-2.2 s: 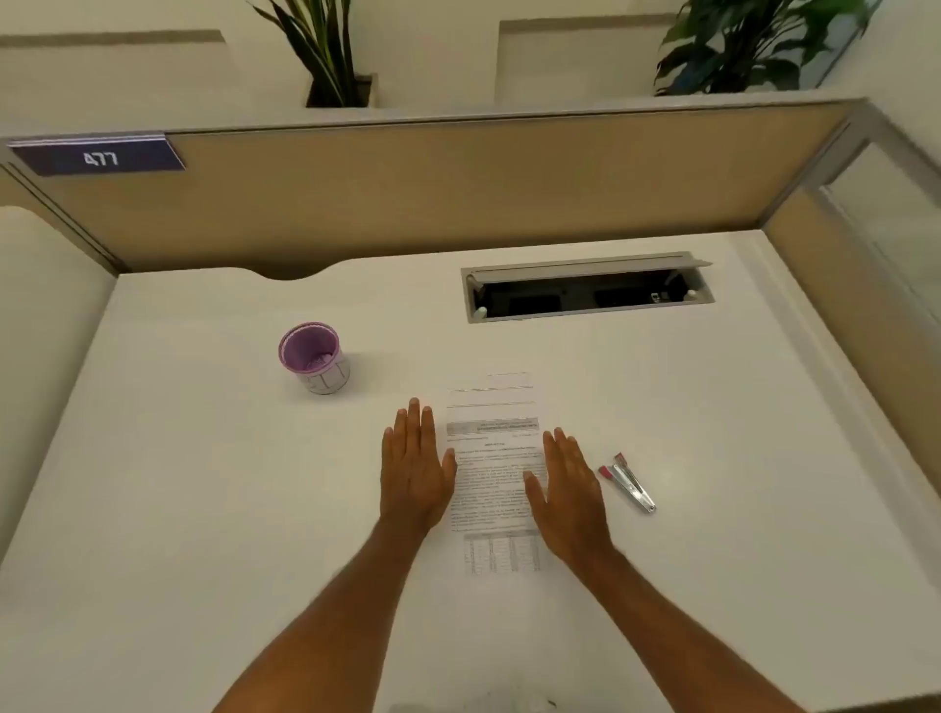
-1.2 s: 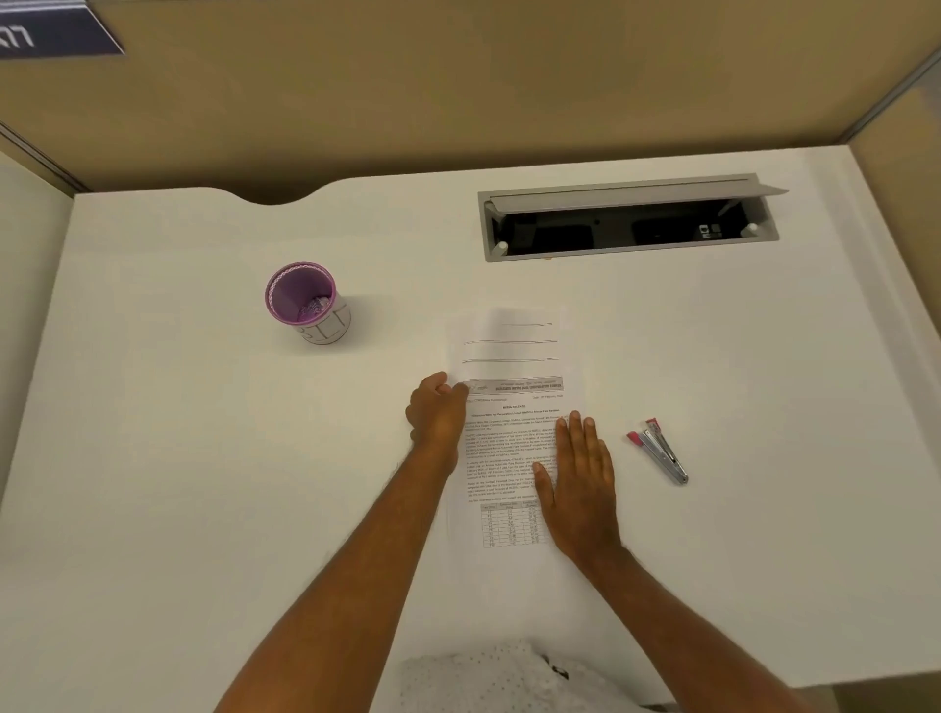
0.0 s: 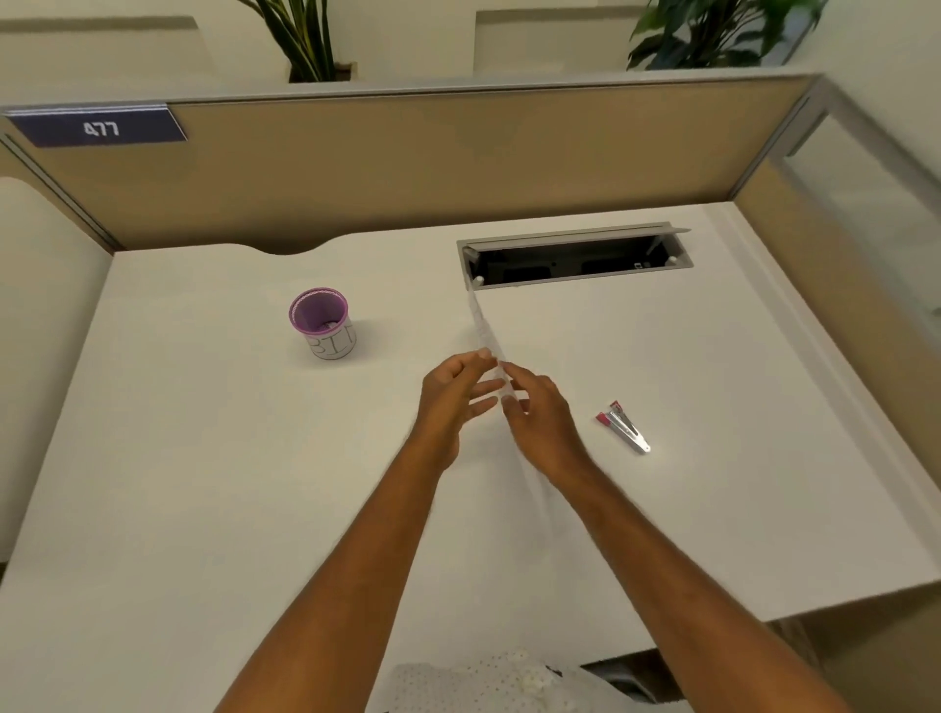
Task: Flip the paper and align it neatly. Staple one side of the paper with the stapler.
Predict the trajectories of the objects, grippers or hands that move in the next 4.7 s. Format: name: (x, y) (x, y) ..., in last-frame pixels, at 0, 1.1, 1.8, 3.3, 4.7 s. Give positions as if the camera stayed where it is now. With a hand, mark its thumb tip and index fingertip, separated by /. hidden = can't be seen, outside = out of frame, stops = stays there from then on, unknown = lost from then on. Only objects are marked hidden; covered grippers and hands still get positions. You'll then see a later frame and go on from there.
stack of printed white paper: (516, 419) (524, 450) (524, 481) (539, 480) (531, 474)
small silver and pink stapler: (625, 428) (625, 428) (625, 428) (527, 428) (517, 426)
left hand: (485, 352)/(493, 355) (431, 396)/(400, 374) (508, 408)/(503, 405) (496, 420)/(500, 426) (496, 413)/(499, 421)
right hand: (501, 393)/(502, 363) (561, 413)/(544, 395) (577, 421)/(575, 401) (516, 426)/(520, 413) (506, 423)/(512, 414)

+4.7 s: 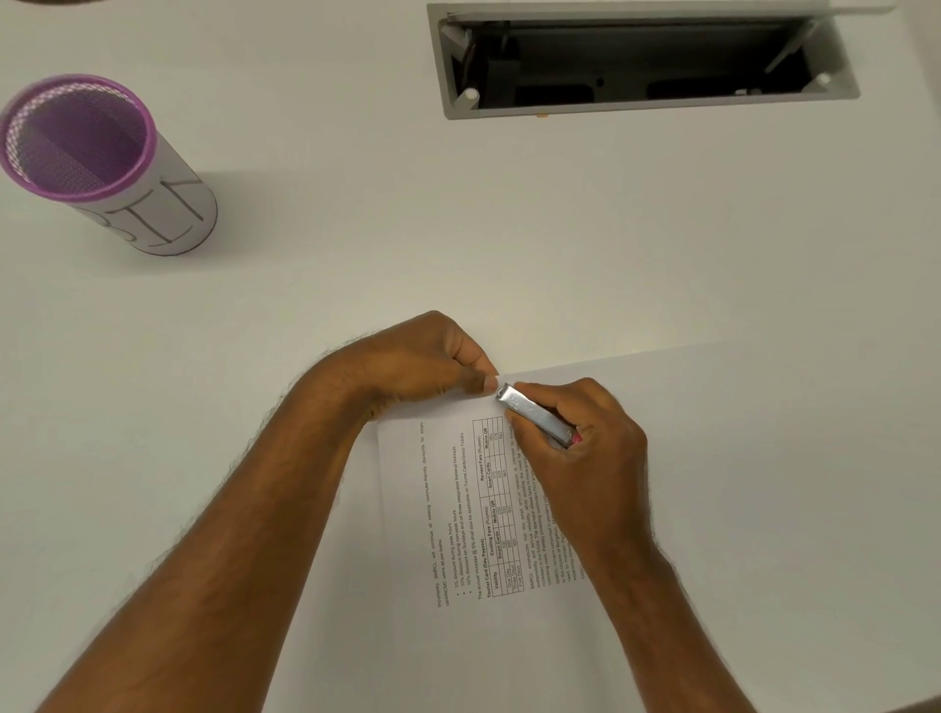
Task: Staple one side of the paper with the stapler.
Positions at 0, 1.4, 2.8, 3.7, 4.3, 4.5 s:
small silver and pink stapler: (538, 416) (538, 408) (536, 422) (538, 421) (531, 421) (520, 429)
right hand: (517, 408)/(526, 383) (512, 399)/(518, 382) (518, 417)/(523, 384) (515, 416)/(522, 384) (500, 419)/(505, 387) (493, 425)/(497, 398)

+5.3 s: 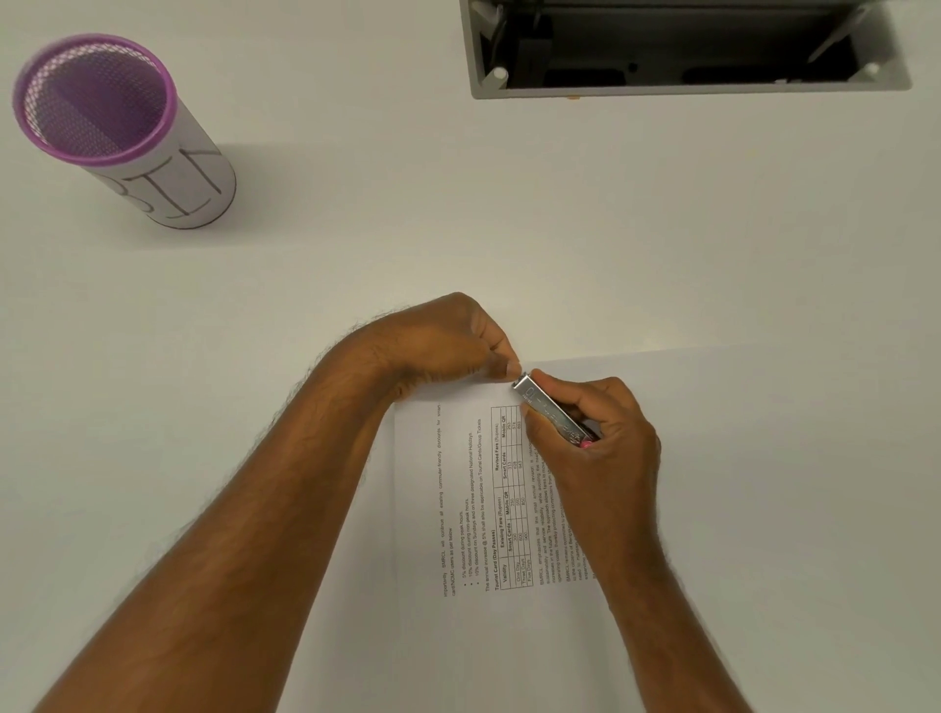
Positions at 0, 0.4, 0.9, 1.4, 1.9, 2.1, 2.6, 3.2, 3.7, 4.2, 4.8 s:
stack of printed white paper: (573, 498) (574, 497) (572, 497) (573, 496) (574, 497) (573, 497) (578, 493) (578, 494) (582, 495) (589, 497) (597, 492)
small silver and pink stapler: (554, 410) (553, 419) (558, 413) (554, 410) (552, 412) (550, 414) (536, 429) (551, 412) (573, 400) (632, 295) (656, 301)
left hand: (516, 368)/(518, 383) (518, 368)/(518, 381) (517, 366)/(518, 382) (520, 366)/(517, 382) (516, 369)/(517, 381) (516, 370)/(517, 382) (515, 368)/(516, 376) (516, 369)/(517, 381) (518, 368)/(519, 383) (508, 381)/(521, 391) (532, 369)/(541, 384)
right hand: (528, 406)/(539, 371) (522, 415)/(535, 385) (531, 406)/(544, 379) (526, 401)/(538, 373) (522, 406)/(529, 382) (519, 411)/(528, 392) (508, 431)/(511, 403) (523, 412)/(531, 376) (554, 393)/(564, 352) (629, 291)/(625, 269) (595, 399)/(587, 349)

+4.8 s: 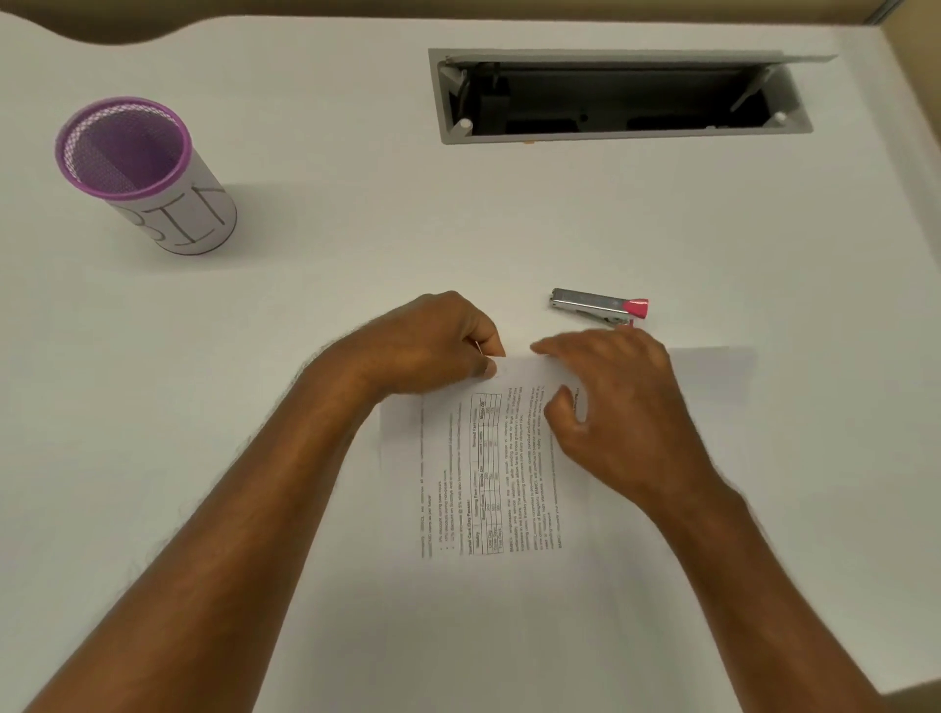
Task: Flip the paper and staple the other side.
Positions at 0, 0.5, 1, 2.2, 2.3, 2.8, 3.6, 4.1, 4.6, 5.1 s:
stack of printed white paper: (554, 470) (675, 418) (498, 521) (517, 496) (519, 495) (520, 493) (520, 493) (520, 494) (529, 486) (531, 489)
small silver and pink stapler: (598, 307) (598, 307) (598, 307) (475, 450) (473, 449) (472, 441) (472, 434) (468, 423) stops
left hand: (495, 366)/(503, 378) (646, 333)/(617, 300) (390, 396)/(408, 391) (411, 396)/(432, 397) (415, 398)/(434, 397) (419, 398)/(432, 395) (421, 394)/(435, 393) (419, 394)/(434, 395) (421, 393)/(440, 393) (422, 393)/(433, 391)
right hand: (551, 391)/(542, 348) (723, 394)/(725, 352) (626, 395)/(618, 357) (451, 448)/(461, 419) (449, 447)/(460, 417) (448, 437)/(457, 408) (452, 428)/(462, 399) (452, 420)/(457, 383) (447, 424)/(455, 384) (455, 424)/(462, 392)

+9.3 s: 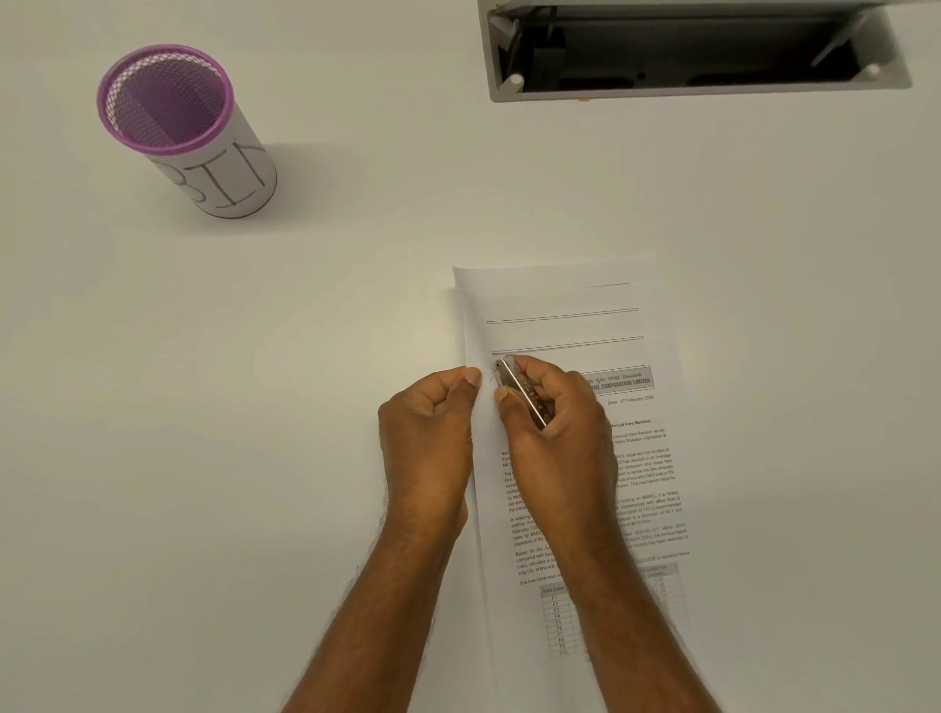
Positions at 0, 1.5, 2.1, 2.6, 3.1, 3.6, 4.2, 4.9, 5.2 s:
small silver and pink stapler: (523, 394) (515, 417) (527, 401) (527, 408) (523, 413) (518, 409) (521, 416) (529, 407) (522, 412)
right hand: (506, 384)/(518, 353) (499, 397)/(522, 361) (505, 395)/(518, 366) (509, 408)/(507, 373) (502, 411)/(508, 383) (497, 401)/(513, 371) (500, 401)/(522, 365) (509, 386)/(518, 365) (500, 395)/(515, 358)

